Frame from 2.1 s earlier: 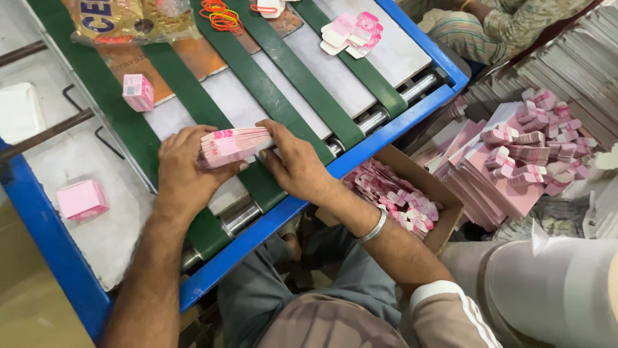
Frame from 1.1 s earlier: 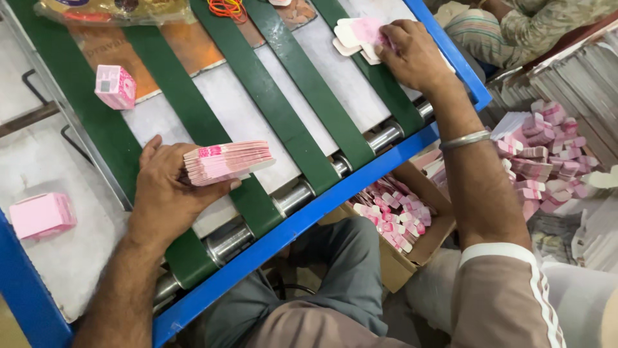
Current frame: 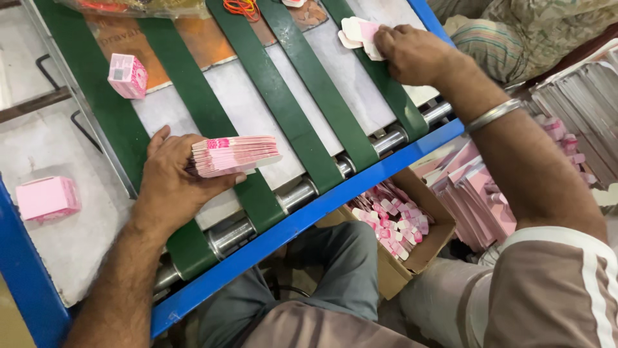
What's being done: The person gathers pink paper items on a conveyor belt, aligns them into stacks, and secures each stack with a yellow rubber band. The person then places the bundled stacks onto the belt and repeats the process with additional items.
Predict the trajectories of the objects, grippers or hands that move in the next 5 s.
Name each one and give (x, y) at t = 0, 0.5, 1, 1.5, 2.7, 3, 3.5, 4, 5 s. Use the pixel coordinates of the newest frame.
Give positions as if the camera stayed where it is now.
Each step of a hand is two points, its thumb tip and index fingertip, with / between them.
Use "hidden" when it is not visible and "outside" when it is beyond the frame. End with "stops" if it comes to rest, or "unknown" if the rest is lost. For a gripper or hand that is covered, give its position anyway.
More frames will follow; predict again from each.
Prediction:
thick stack of flat pink cartons: (235, 156) (247, 144) (239, 130) (244, 123) (228, 108) (245, 104) (247, 109) (241, 136) (266, 136)
small bunch of flat pink cartons: (367, 37) (365, 54) (337, 107) (258, 200) (262, 138) (263, 139) (252, 139) hidden hidden
left hand: (240, 183)/(214, 150) (249, 176)/(220, 140) (247, 163)/(216, 140) (251, 157)/(220, 131) (240, 142)/(214, 125) (224, 137)/(218, 132) (257, 159)/(223, 134) (255, 163)/(222, 143) (251, 173)/(209, 109)
right hand: (391, 58)/(380, 33) (398, 62)/(395, 47) (369, 108)/(367, 94) (311, 174)/(297, 156) (270, 148)/(284, 131) (264, 146)/(279, 134) (262, 153)/(271, 137) (262, 161)/(245, 110) (281, 157)/(291, 104)

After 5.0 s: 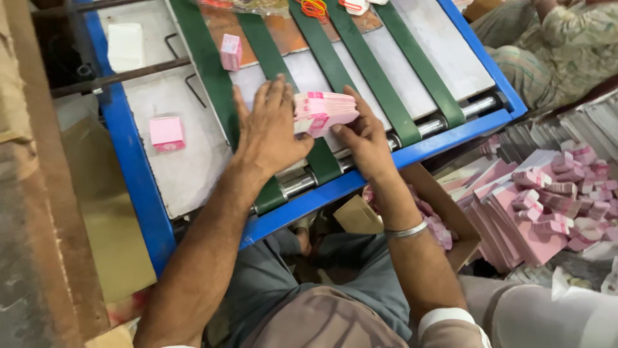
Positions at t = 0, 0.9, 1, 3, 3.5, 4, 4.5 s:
small bunch of flat pink cartons: (357, 5) (357, 5) (357, 5) (402, 4) (378, 54) (357, 68) (339, 77)
left hand: (309, 140)/(285, 84) (319, 142)/(300, 101) (320, 141)/(299, 97) (321, 146)/(302, 113) (322, 143)/(303, 110) (322, 138)/(305, 109) (328, 143)/(316, 92)
right hand: (335, 128)/(345, 89) (331, 123)/(333, 106) (331, 124)/(333, 107) outside (386, 59)/(384, 38) (363, 78)/(374, 60) (348, 93)/(347, 80)

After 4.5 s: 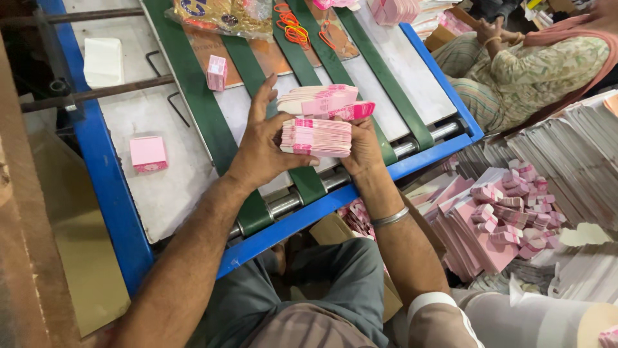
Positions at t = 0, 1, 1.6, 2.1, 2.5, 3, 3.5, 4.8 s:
thick stack of flat pink cartons: (316, 137) (314, 135) (324, 162) (326, 171) (323, 154) (303, 127) (300, 131) (300, 145)
small bunch of flat pink cartons: (326, 102) (341, 104) (354, 108) (327, 142) (327, 130) hidden hidden hidden
left hand: (317, 166)/(307, 117) (313, 161)/(298, 122) (315, 184)/(309, 148) (316, 184)/(311, 152) (313, 180)/(304, 136) (305, 161)/(276, 100) (300, 165)/(272, 98) (305, 170)/(286, 130)
right hand: (335, 118)/(334, 105) (349, 118)/(354, 107) (358, 93)/(350, 84) (319, 126)/(309, 119) (325, 111)/(312, 114) (302, 149)/(308, 106) (307, 154)/(309, 111) unknown

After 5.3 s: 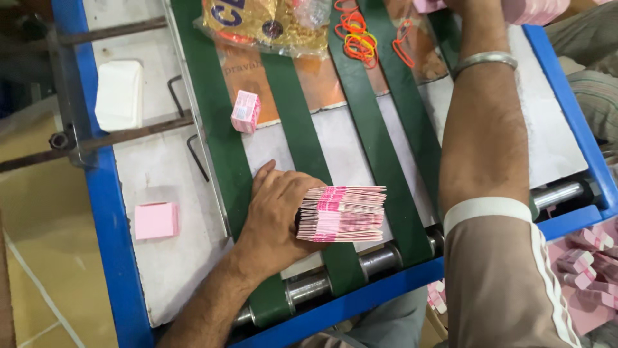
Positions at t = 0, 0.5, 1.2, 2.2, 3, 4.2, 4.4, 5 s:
thick stack of flat pink cartons: (340, 214) (338, 207) (355, 215) (350, 216) (353, 219) stops
small bunch of pink and magenta cartons: (430, 5) (411, 57) (377, 153) (432, 146) (367, 192) (356, 192) (358, 189) (351, 187)
left hand: (333, 235)/(322, 186) (336, 235)/(321, 184) (343, 245)/(338, 192) (339, 246)/(338, 192) (339, 250)/(338, 194) (343, 250)/(342, 194) (344, 251)/(344, 191) (342, 251)/(339, 194)

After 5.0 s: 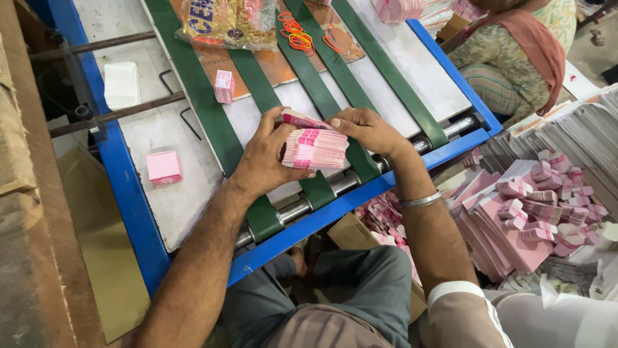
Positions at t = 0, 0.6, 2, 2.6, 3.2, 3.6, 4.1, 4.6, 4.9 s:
small bunch of pink and magenta cartons: (307, 121) (308, 109) (326, 118) (317, 122) (321, 108) (328, 108) (326, 87) (324, 122) (322, 126)
right hand: (333, 122)/(327, 130) (323, 116)/(318, 102) (327, 127)/(325, 118) (348, 131)/(350, 129) (346, 130)/(351, 129) (358, 114)/(356, 111) (364, 111)/(355, 94) (346, 121)/(342, 123) (342, 129)/(338, 130)

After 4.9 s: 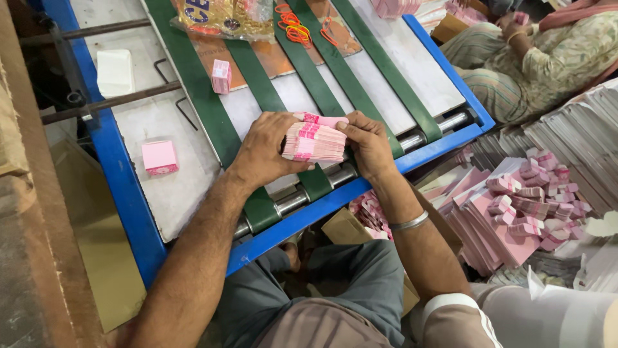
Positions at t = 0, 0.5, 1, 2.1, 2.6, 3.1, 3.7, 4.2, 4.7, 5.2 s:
thick stack of flat pink cartons: (315, 141) (315, 132) (311, 133) (314, 134) (300, 138) (310, 137) (323, 132) (324, 137) stops
left hand: (308, 170)/(301, 122) (311, 163)/(297, 110) (308, 170)/(277, 95) (311, 165)/(292, 123) (312, 162)/(289, 122) (311, 157)/(301, 123) (302, 139)/(299, 117) (307, 137)/(299, 117) stops
right hand: (341, 123)/(337, 124) (342, 138)/(335, 107) (317, 153)/(331, 108) (318, 158)/(329, 112) (293, 172)/(303, 102) (315, 160)/(316, 105) (319, 179)/(329, 156) (320, 184)/(325, 164) (326, 184)/(323, 168) (314, 183)/(327, 158)

